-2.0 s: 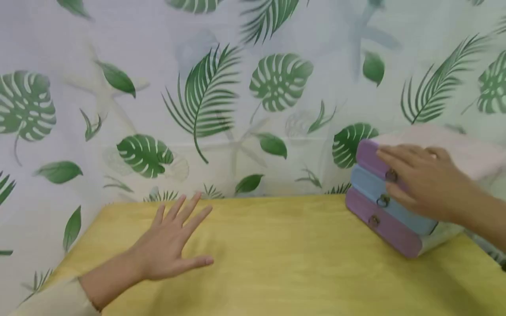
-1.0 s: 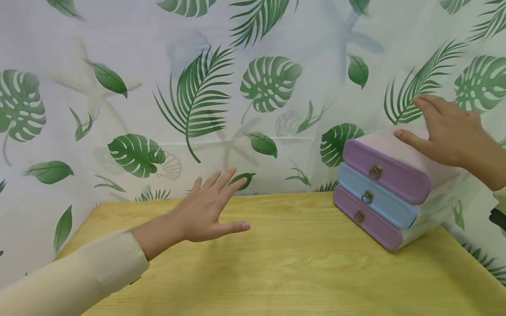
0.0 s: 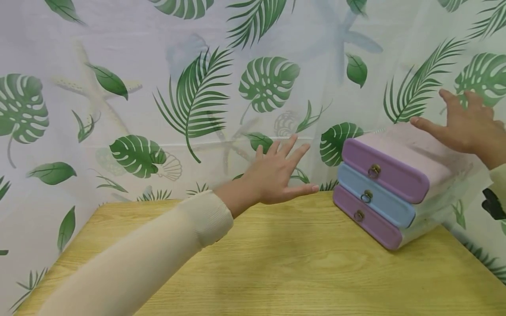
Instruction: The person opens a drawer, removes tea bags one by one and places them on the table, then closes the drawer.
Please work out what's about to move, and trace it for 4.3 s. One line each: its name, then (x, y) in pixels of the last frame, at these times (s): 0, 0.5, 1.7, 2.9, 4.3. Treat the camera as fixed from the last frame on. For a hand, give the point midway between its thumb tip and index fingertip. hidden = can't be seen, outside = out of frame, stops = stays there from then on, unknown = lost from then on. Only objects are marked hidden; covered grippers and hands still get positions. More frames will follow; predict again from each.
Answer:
pink three-drawer storage box: (397, 183) (397, 183) (397, 186) (366, 188) (337, 194)
purple drawer with ring pull: (364, 218) (364, 218) (369, 226) (341, 230) (316, 239)
left hand: (317, 163) (356, 166) (391, 182) (345, 174) (309, 176)
right hand: (425, 110) (425, 119) (421, 139) (381, 139) (346, 141)

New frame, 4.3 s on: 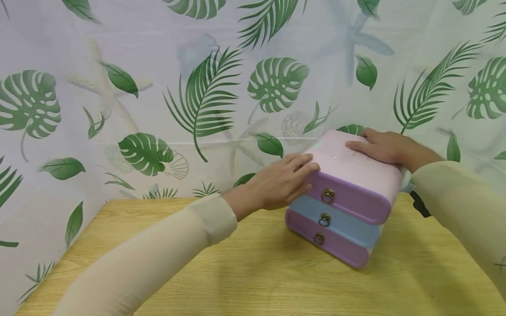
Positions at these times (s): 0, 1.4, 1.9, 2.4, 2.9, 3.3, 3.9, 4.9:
pink three-drawer storage box: (345, 195) (309, 201) (303, 203) (296, 205) (284, 206) (284, 205) (283, 205) (270, 199)
purple drawer with ring pull: (323, 240) (298, 252) (294, 257) (290, 260) (279, 261) (280, 260) (279, 260) (268, 251)
left hand: (317, 176) (282, 179) (276, 183) (272, 187) (261, 188) (261, 186) (256, 185) (247, 180)
right hand: (354, 142) (313, 146) (303, 148) (292, 148) (281, 144) (296, 153) (317, 187) (306, 180)

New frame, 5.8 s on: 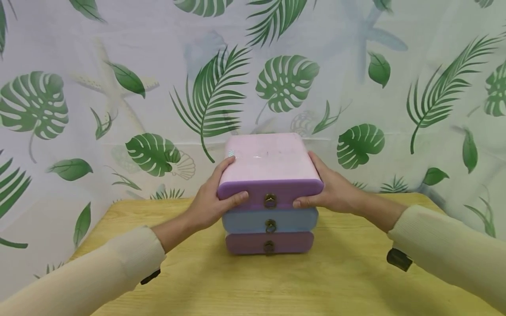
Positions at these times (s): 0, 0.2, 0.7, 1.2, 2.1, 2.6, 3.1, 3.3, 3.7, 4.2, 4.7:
left hand: (249, 174) (248, 170) (247, 170) (241, 171) (237, 205) (237, 215) (236, 219) stops
right hand: (304, 173) (300, 171) (299, 170) (301, 172) (312, 224) (311, 249) (295, 253) (290, 251) (278, 241) (273, 241) (274, 241)

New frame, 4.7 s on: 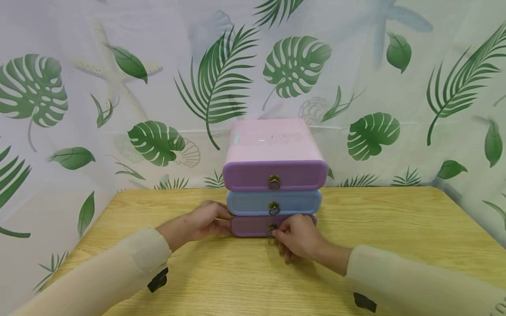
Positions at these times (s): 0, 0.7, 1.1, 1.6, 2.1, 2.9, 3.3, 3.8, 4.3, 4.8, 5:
purple drawer with ring pull: (273, 226) (273, 227) (273, 227) (273, 231) (273, 233) (274, 238) (275, 241) (275, 244) (276, 247) (277, 251) (277, 253)
right hand: (282, 232) (282, 233) (282, 233) (282, 238) (283, 241) (286, 249) (287, 253) (287, 257) (288, 262) (288, 268) (288, 273)

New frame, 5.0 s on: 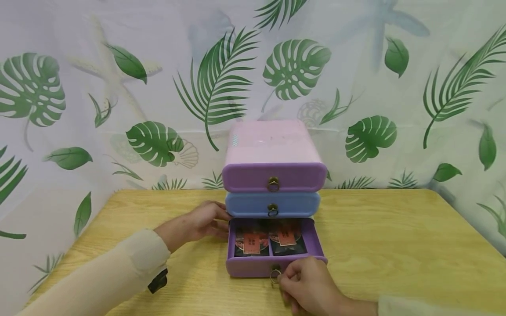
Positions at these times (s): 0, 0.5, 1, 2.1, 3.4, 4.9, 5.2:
purple drawer with ring pull: (275, 255) (275, 258) (275, 262) (277, 270) stops
black tea bag with red label: (287, 241) (287, 241) (287, 241) (287, 241) (289, 267) (281, 262) (282, 258)
right hand: (286, 275) (286, 281) (287, 286) (289, 302) (294, 253) (286, 251) (292, 247)

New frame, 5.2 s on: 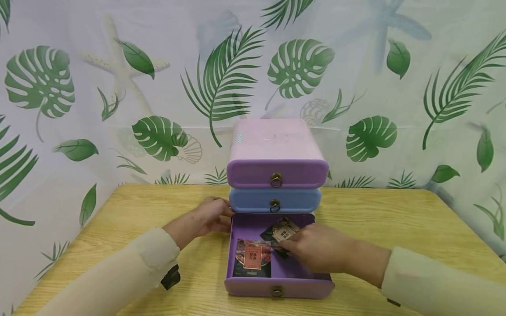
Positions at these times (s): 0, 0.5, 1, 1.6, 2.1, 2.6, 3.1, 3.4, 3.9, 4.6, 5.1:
black tea bag with red label: (285, 248) (294, 245) (296, 238) (303, 235) (314, 230) (321, 231) (329, 230) (334, 226) (334, 222) (337, 230) (339, 234)
right hand: (292, 241) (299, 241) (302, 231) (310, 228) (319, 226) (324, 224) (330, 221) (336, 215) (339, 215) (342, 223) (341, 233)

